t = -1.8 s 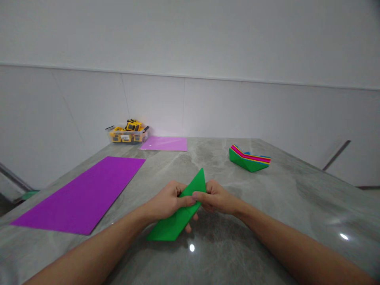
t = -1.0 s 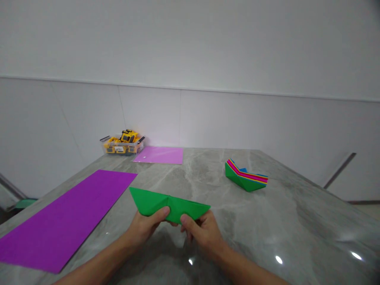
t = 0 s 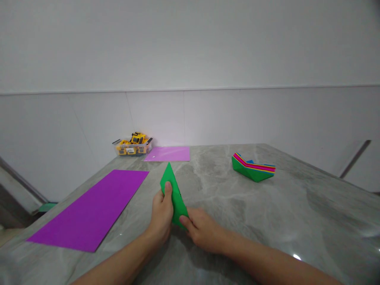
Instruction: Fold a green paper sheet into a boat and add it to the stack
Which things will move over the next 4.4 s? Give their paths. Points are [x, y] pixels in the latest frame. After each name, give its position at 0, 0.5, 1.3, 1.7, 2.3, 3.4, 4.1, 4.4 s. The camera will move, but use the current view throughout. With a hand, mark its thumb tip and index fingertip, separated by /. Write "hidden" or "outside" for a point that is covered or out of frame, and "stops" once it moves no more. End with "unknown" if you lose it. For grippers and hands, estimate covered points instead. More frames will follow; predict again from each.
green folded paper boat: [175, 197] [177, 195] [189, 213] [189, 218] [192, 209] [201, 202] [196, 218] [195, 220]
left hand: [172, 182]/[175, 195] [170, 178]/[172, 196] [189, 185]/[190, 201] [191, 187]/[193, 201] [192, 189]/[194, 207] [200, 199]/[195, 213] [206, 207]/[204, 216] [206, 209]/[202, 220]
right hand: [180, 218]/[180, 229] [175, 221]/[175, 238] [186, 203]/[193, 218] [188, 202]/[197, 221] [194, 191]/[200, 208] [201, 184]/[202, 184] [199, 185]/[200, 196] [202, 183]/[207, 202]

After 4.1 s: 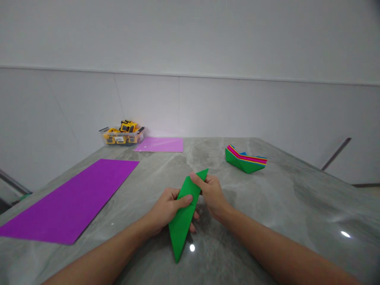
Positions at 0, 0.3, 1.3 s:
green folded paper boat: [186, 207] [185, 209] [181, 192]
left hand: [196, 196]/[194, 205] [196, 198]/[192, 209] [182, 175]/[194, 195]
right hand: [190, 174]/[191, 185] [193, 172]/[198, 191] [192, 174]/[189, 171]

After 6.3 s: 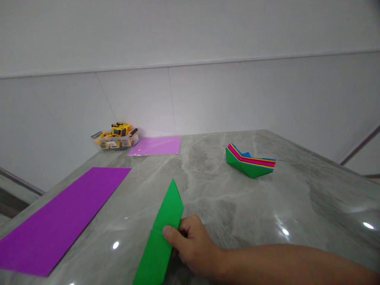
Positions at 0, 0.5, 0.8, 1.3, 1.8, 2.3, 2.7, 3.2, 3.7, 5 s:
green folded paper boat: [161, 236] [163, 231] [167, 225] [178, 219] [171, 228] [169, 238] [168, 237] [168, 229] [164, 227] [169, 230]
right hand: [162, 230]/[178, 252] [167, 222]/[175, 250] [175, 214]/[185, 240] [177, 211]/[188, 230] [173, 221]/[189, 234] [161, 248]/[177, 270] [155, 267]/[179, 277] [159, 253]/[178, 272] [161, 253]/[180, 270] [165, 262]/[188, 275]

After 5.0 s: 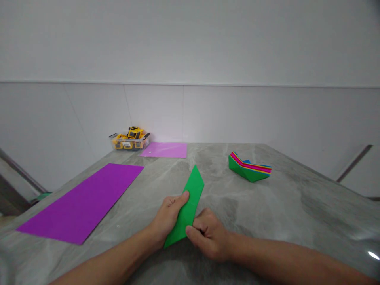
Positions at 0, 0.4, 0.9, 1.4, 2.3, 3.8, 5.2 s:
green folded paper boat: [187, 208] [185, 204] [183, 200] [182, 197] [166, 194] [192, 212] [184, 215]
left hand: [190, 191]/[183, 212] [189, 191]/[184, 211] [195, 201]/[185, 215] [194, 198]/[189, 220] [192, 203]/[183, 219] [193, 193]/[187, 218] [186, 193]/[175, 214]
right hand: [185, 230]/[202, 243] [187, 222]/[196, 244] [188, 215]/[203, 232] [188, 222]/[200, 238] [187, 222]/[200, 242] [181, 238]/[190, 252] [188, 216]/[194, 243]

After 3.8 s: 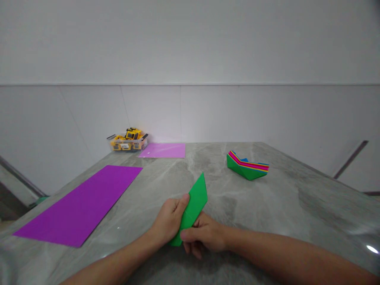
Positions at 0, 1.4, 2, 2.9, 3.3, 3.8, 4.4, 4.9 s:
green folded paper boat: [190, 212] [181, 215] [182, 214] [176, 221] [179, 229] [174, 224] [175, 212] [184, 208]
left hand: [190, 193]/[185, 218] [184, 193]/[173, 214] [185, 196]/[174, 218] [189, 203]/[181, 226] [193, 208]/[178, 232] [190, 206]/[173, 225] [186, 196]/[177, 211] [197, 207]/[202, 201]
right hand: [179, 238]/[189, 252] [185, 216]/[192, 242] [182, 221]/[190, 242] [173, 239]/[188, 252] [174, 248]/[188, 260] [182, 219]/[189, 249] [194, 193]/[201, 219] [188, 195]/[192, 188]

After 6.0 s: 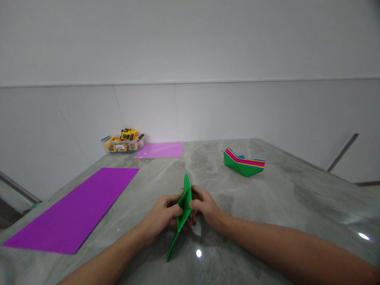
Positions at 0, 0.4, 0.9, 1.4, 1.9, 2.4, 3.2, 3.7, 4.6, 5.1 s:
green folded paper boat: [183, 211] [183, 202] [183, 203] [177, 192] [182, 211] [187, 217] [194, 210] [184, 218] [182, 220] [172, 198]
left hand: [187, 212]/[197, 205] [187, 212]/[191, 191] [181, 218]/[190, 200] [179, 193]/[179, 189] [189, 204]/[192, 188] [185, 196]/[189, 186] [189, 204]/[192, 188] [186, 208]/[190, 204] [184, 213]/[185, 206] [167, 187]/[175, 187]
right hand: [188, 205]/[181, 191] [185, 202]/[185, 198] [188, 207]/[187, 209] [188, 192]/[189, 178] [184, 202]/[178, 197] [184, 201]/[181, 203] [192, 194]/[184, 182] [192, 204]/[182, 191] [193, 207]/[186, 210] [231, 164]/[234, 154]

